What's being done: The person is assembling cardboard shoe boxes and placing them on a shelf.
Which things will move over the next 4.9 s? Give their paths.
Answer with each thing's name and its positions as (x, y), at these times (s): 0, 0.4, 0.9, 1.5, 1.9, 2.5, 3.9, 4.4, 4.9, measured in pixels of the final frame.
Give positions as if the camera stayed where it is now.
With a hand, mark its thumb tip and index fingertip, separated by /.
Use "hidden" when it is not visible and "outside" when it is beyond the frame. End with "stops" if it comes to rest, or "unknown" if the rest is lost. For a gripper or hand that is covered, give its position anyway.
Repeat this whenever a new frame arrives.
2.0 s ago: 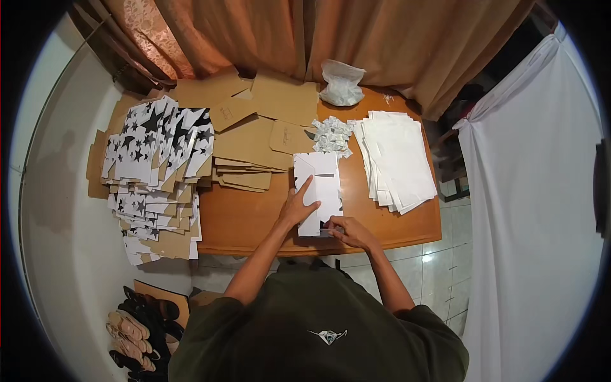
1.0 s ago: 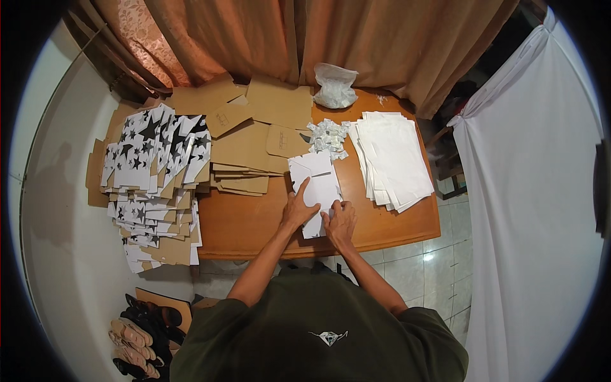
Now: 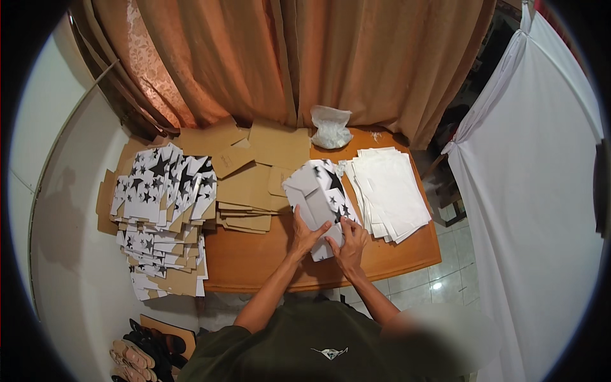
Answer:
star-patterned cardboard shoe box: (320, 205) (308, 191) (326, 202) (304, 223) (304, 224) (323, 242) (310, 234) (309, 243) (308, 241)
left hand: (331, 226)/(296, 206) (307, 210)/(298, 200) (294, 224)/(268, 215) (259, 246)/(269, 249) (271, 250)/(263, 246) (279, 252)/(266, 219) (289, 246)/(277, 223) (288, 251)/(279, 233) (293, 244)/(283, 226)
right hand: (328, 239)/(343, 219) (327, 235)/(354, 209) (349, 232)/(359, 213) (339, 266)/(344, 234) (342, 268)/(346, 232) (374, 212)/(355, 209) (337, 239)/(355, 219) (334, 250)/(344, 231) (331, 249)/(343, 238)

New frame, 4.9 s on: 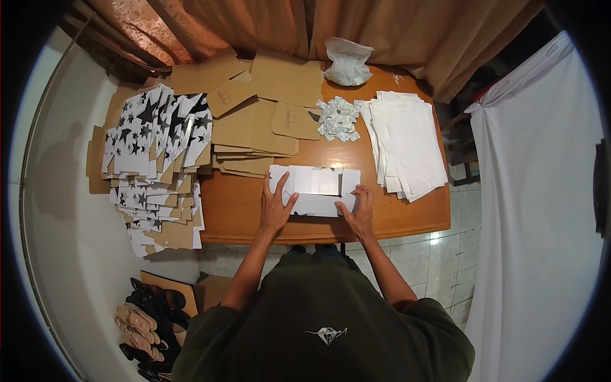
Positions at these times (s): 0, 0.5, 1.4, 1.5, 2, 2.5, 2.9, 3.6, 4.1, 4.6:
left hand: (297, 194)/(287, 173) (293, 189)/(282, 169) (277, 191)/(273, 172) (283, 193)/(273, 170) (285, 195)/(269, 167) (291, 196)/(283, 175) (303, 189)/(290, 167) (320, 198)/(320, 187) (324, 200)/(317, 190) (307, 189)/(298, 171)
right hand: (339, 203)/(353, 191) (339, 203)/(349, 190) (360, 190)/(370, 177) (353, 193)/(369, 175) (347, 193)/(364, 173) (350, 192)/(353, 177) (356, 193)/(359, 179) (336, 189)/(340, 165) (337, 184)/(342, 162) (331, 194)/(335, 172)

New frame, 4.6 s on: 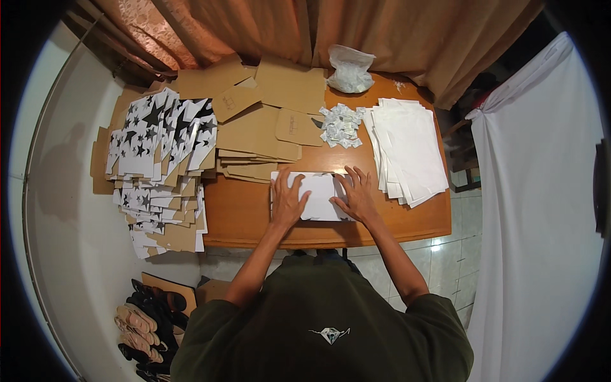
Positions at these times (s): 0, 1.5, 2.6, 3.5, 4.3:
star-patterned cardboard shoe box: (315, 196) (316, 197) (318, 195) (329, 162) (323, 178)
left hand: (310, 195)/(301, 176) (301, 193)/(288, 173) (285, 193)/(273, 183) (290, 198)/(265, 170) (286, 216)/(276, 194)
right hand: (333, 199)/(337, 178) (307, 213)/(310, 197) (348, 189)/(365, 176) (368, 186)/(390, 173) (356, 217)/(364, 206)

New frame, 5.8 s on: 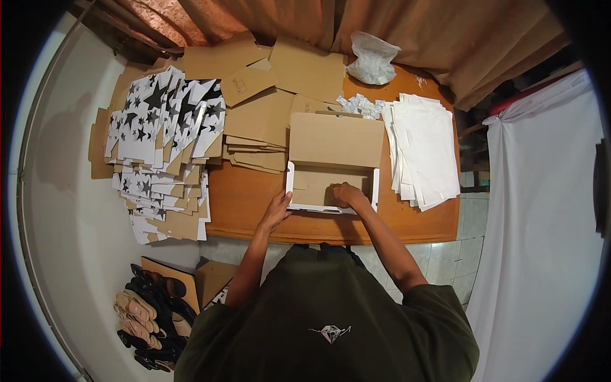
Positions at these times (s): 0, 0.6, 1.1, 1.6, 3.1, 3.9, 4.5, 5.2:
star-patterned cardboard shoe box: (333, 174) (341, 179) (334, 177) (332, 174) (313, 173) stops
white tissue paper sheet: (428, 151) (428, 151) (428, 151) (428, 151) (428, 151) (429, 151) (440, 150) (388, 139)
left hand: (290, 192)/(293, 190) (291, 193)/(293, 190) (286, 189)/(283, 185) (282, 190)/(283, 182) (397, 180)/(392, 171) (411, 171)/(403, 152) (421, 156)/(412, 138) (374, 162)/(345, 153)
right hand: (334, 197)/(336, 195) (333, 206)/(323, 189) (373, 181)/(376, 174) (372, 189)/(375, 178) (432, 183)/(437, 174) (427, 172)/(439, 157) (445, 159)/(447, 150) (417, 166)/(420, 150)

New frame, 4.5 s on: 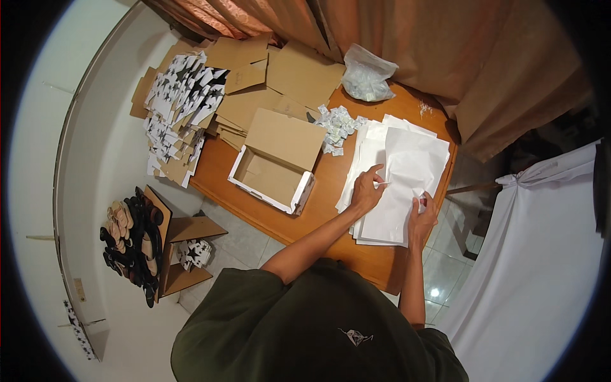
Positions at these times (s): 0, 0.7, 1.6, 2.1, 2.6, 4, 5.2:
white tissue paper sheet: (406, 186) (321, 148) (282, 162) (285, 154) (276, 167) (289, 188) (277, 180)
left hand: (384, 186)/(380, 163) (303, 168)/(287, 153) (239, 163)/(238, 161) (240, 159)/(237, 157) (251, 162)/(254, 153) (266, 183)/(290, 171) (342, 181)/(342, 172)
right hand: (417, 201)/(425, 193) (352, 189)/(372, 176) (324, 176)/(343, 165) (327, 169)/(344, 158) (295, 181)/(292, 165) (303, 193)/(299, 174) (351, 181)/(357, 171)

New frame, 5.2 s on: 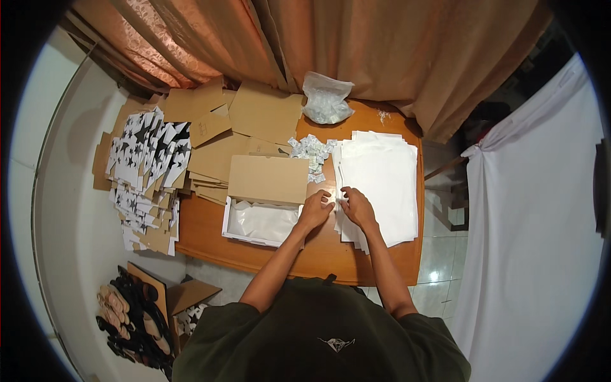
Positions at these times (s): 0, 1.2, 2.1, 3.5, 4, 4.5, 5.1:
star-patterned cardboard shoe box: (265, 206) (265, 206) (265, 206) (254, 224) (266, 220) stops
small silica gel packet: (336, 199) (336, 175) (276, 222) hidden hidden hidden hidden
left hand: (334, 204)/(329, 196) (335, 182)/(326, 168) (270, 221)/(272, 217) (247, 217)/(248, 210) (253, 239)/(257, 235) (264, 244)/(264, 238) (264, 245)/(266, 239)
right hand: (341, 201)/(344, 191) (341, 174)/(340, 171) (280, 225)/(286, 219) (268, 219)/(269, 213) (276, 244)/(273, 238) (278, 249)/(274, 240) (278, 249)/(275, 241)

